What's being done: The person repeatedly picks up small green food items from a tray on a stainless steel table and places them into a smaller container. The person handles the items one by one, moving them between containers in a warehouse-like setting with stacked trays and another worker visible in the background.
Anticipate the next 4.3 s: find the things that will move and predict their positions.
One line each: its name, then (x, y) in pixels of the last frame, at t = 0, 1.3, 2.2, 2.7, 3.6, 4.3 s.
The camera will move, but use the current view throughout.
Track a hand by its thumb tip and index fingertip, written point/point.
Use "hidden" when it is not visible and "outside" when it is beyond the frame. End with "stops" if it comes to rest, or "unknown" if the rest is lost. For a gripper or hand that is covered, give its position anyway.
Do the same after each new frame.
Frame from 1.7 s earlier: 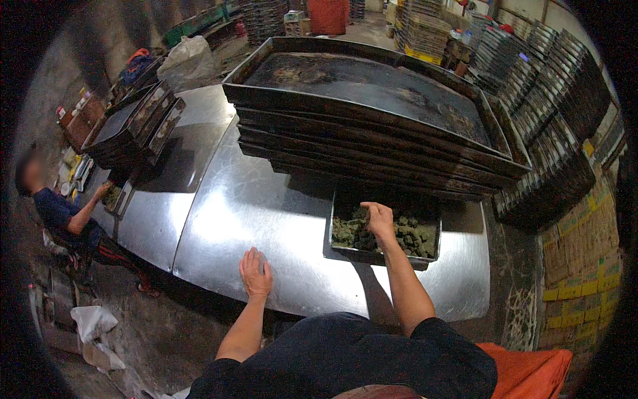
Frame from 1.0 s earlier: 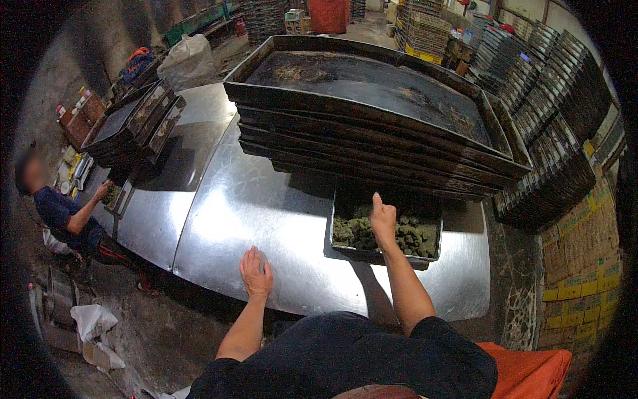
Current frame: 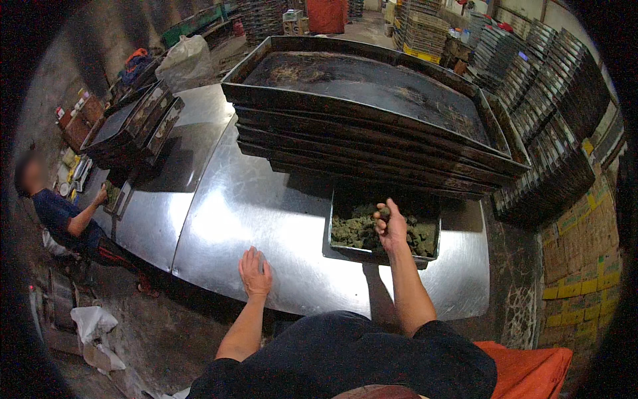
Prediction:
right hand: (392, 198)/(379, 206) (340, 242)/(336, 220) (339, 237)/(343, 231) (334, 218)/(334, 219) (359, 191)/(354, 200) (366, 202)/(361, 201)

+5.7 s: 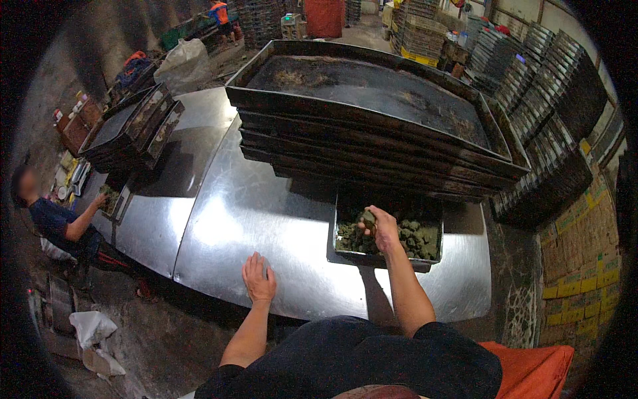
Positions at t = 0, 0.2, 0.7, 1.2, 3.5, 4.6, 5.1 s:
lump of green paste: (368, 219) (367, 222) (375, 222) (368, 221) (381, 224) (382, 221) hidden
right hand: (372, 206)/(365, 207) (370, 212)/(362, 211) (375, 201)/(368, 218) (370, 209)/(365, 206) (389, 203)/(382, 216) (377, 221)/(383, 207) (350, 226)/(348, 219)

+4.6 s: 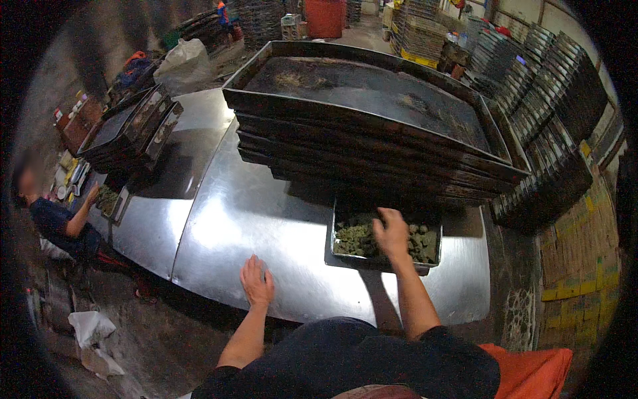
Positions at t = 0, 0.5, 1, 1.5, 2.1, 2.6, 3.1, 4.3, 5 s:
lump of green paste: hidden hidden hidden (376, 214) (376, 225) (363, 228) (372, 226) (380, 227) (383, 233)
right hand: (376, 223)/(382, 209) (349, 228)/(347, 221) (349, 220)/(348, 218) (377, 199)/(369, 206) (381, 198)/(377, 217) (366, 218)/(364, 211) (374, 207)/(371, 226) (388, 206)/(380, 219) (392, 209)/(386, 231)

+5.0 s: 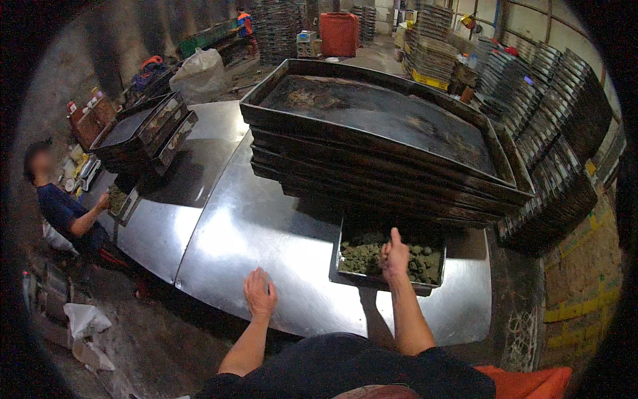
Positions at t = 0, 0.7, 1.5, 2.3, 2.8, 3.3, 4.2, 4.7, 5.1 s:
lump of green paste: (387, 251) (422, 298) (428, 294) hidden hidden hidden hidden hidden hidden
lump of green paste: hidden hidden hidden hidden (361, 271) (393, 266) (391, 273) (387, 269) (391, 276)
left hand: (270, 284)/(264, 273) (269, 283)/(264, 272) (265, 297)/(260, 285) (270, 299)/(266, 288) stops
right hand: (396, 229)/(390, 250) (428, 277)/(421, 293) (422, 288)/(425, 287) (358, 275)/(360, 263) (366, 281)/(360, 271) (395, 250)/(392, 252) (390, 263)/(390, 254) (384, 263)/(387, 252) (398, 257)/(389, 278)

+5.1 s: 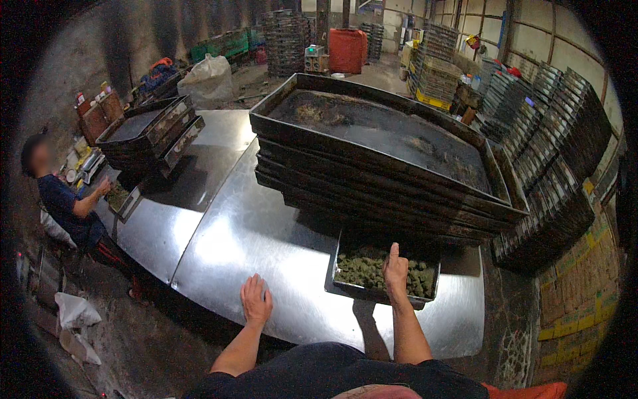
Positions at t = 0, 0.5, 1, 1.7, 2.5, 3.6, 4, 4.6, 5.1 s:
lump of green paste: (387, 265) (380, 264) (380, 256) (398, 262) (418, 272) hidden hidden hidden hidden
right hand: (393, 245)/(385, 268) (381, 258)/(374, 253) (376, 251)/(377, 247) (405, 245)/(397, 253) (430, 260)/(418, 263) (356, 266)/(360, 262) (337, 260)/(341, 257) (341, 260)/(343, 261) (370, 232)/(363, 237)

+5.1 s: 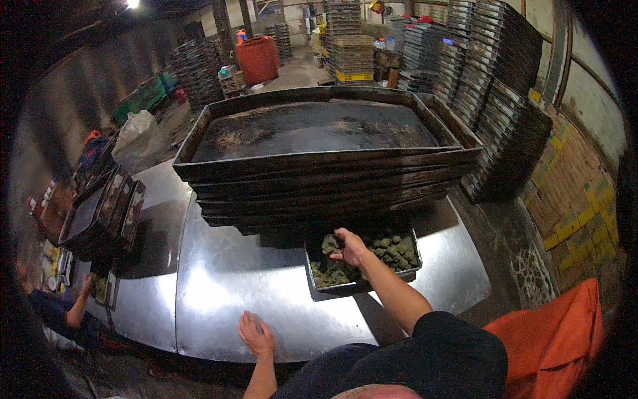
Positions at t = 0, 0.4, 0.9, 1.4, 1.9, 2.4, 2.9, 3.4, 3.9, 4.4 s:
lump of green paste: (331, 244) (343, 251) (344, 250) (339, 257) (348, 254) (346, 255) (345, 254) (350, 249) (354, 252) (354, 253)
right hand: (334, 229)/(329, 235) (336, 231)/(337, 243) (339, 232)/(340, 245) (335, 251)/(333, 245) (343, 232)/(346, 256) (339, 251)/(337, 246) (339, 245)/(341, 254) (346, 233)/(346, 248) (354, 227)/(355, 249) (357, 227)/(359, 253)

